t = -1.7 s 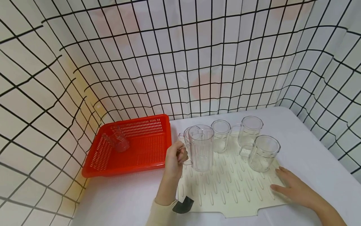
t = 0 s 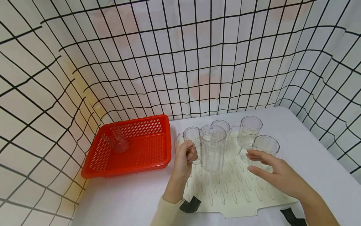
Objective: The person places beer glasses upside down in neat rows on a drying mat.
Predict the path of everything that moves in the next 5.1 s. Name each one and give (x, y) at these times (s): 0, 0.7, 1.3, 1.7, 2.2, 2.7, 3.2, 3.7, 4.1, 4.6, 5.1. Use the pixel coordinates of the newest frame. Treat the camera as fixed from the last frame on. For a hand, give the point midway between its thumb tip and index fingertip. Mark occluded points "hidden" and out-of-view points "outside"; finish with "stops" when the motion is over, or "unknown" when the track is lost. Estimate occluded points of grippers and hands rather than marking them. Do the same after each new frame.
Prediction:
clear beer mug with handle: (213, 149) (215, 148) (216, 147) (217, 149) (219, 152) (223, 155) (229, 172) (229, 176) (228, 178) (230, 174) (233, 176)
left hand: (194, 147) (196, 147) (196, 148) (197, 149) (199, 151) (202, 157) (207, 168) (206, 172) (205, 155) (197, 152) (197, 154)
right hand: (249, 158) (236, 158) (232, 158) (233, 157) (231, 165) (229, 161) (226, 159) (224, 162) (229, 160) (236, 158) (240, 154)

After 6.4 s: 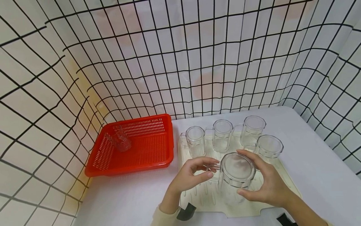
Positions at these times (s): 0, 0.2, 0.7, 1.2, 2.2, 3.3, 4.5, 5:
clear beer mug with handle: (235, 178) (235, 178) (235, 178) (235, 170) (236, 160) (234, 158) stops
left hand: (217, 167) (217, 167) (217, 167) (220, 162) (223, 155) (222, 154) (213, 155) (203, 157)
right hand: (240, 171) (240, 171) (238, 169) (240, 163) (238, 153) (237, 150) (243, 157) (250, 169)

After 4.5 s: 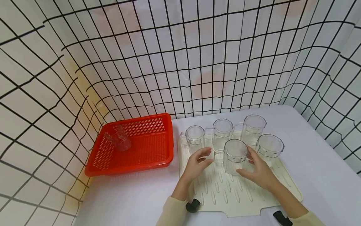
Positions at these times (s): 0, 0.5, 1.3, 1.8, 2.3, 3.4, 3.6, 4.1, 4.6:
clear beer mug with handle: (121, 138) (121, 138) (121, 138) (121, 138) (121, 138) (120, 138) (120, 139) (124, 141) (128, 144)
left hand: (213, 154) (202, 156) (174, 149) (144, 142) (124, 141) (130, 141) (131, 140) (125, 139) (123, 137)
right hand: (243, 157) (250, 168) (267, 175) (271, 175) (269, 178) stops

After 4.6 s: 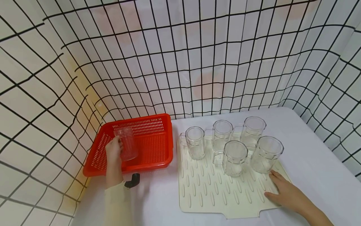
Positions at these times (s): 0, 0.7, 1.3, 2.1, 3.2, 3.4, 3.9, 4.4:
clear beer mug with handle: (127, 144) (124, 138) (131, 132) (146, 131) (182, 150) (186, 151) (195, 155) (199, 154)
left hand: (123, 137) (116, 132) (118, 131) (130, 134) (165, 150) (168, 152) (176, 156) (180, 155)

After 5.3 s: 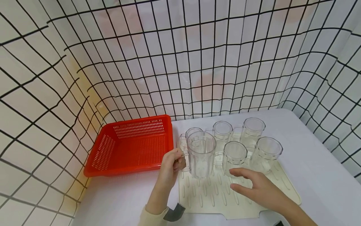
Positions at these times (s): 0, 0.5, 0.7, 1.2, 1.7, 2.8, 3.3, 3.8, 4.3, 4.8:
clear beer mug with handle: (201, 155) (202, 155) (202, 156) (206, 160) (209, 169) (217, 184) stops
left hand: (182, 158) (182, 158) (182, 158) (186, 163) (190, 174) (197, 190) (199, 185) (194, 163) (196, 166) (196, 168)
right hand: (232, 177) (219, 170) stops

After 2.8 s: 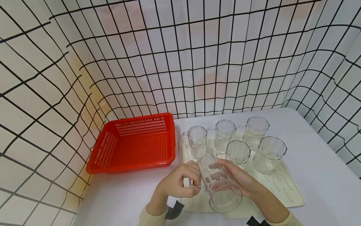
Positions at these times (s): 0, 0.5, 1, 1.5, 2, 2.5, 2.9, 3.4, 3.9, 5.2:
clear beer mug with handle: (219, 183) (220, 185) (218, 184) (219, 184) (217, 184) (216, 182) (215, 181) (213, 177) (212, 172) (207, 166)
left hand: (200, 190) (202, 184) (196, 162) (199, 165) (199, 167) (199, 169) (198, 168) (196, 165) (196, 162) (195, 155)
right hand: (216, 163) (215, 163) (217, 162) (222, 162) (221, 166) (221, 170) (220, 170) (219, 167) (217, 163) (211, 159)

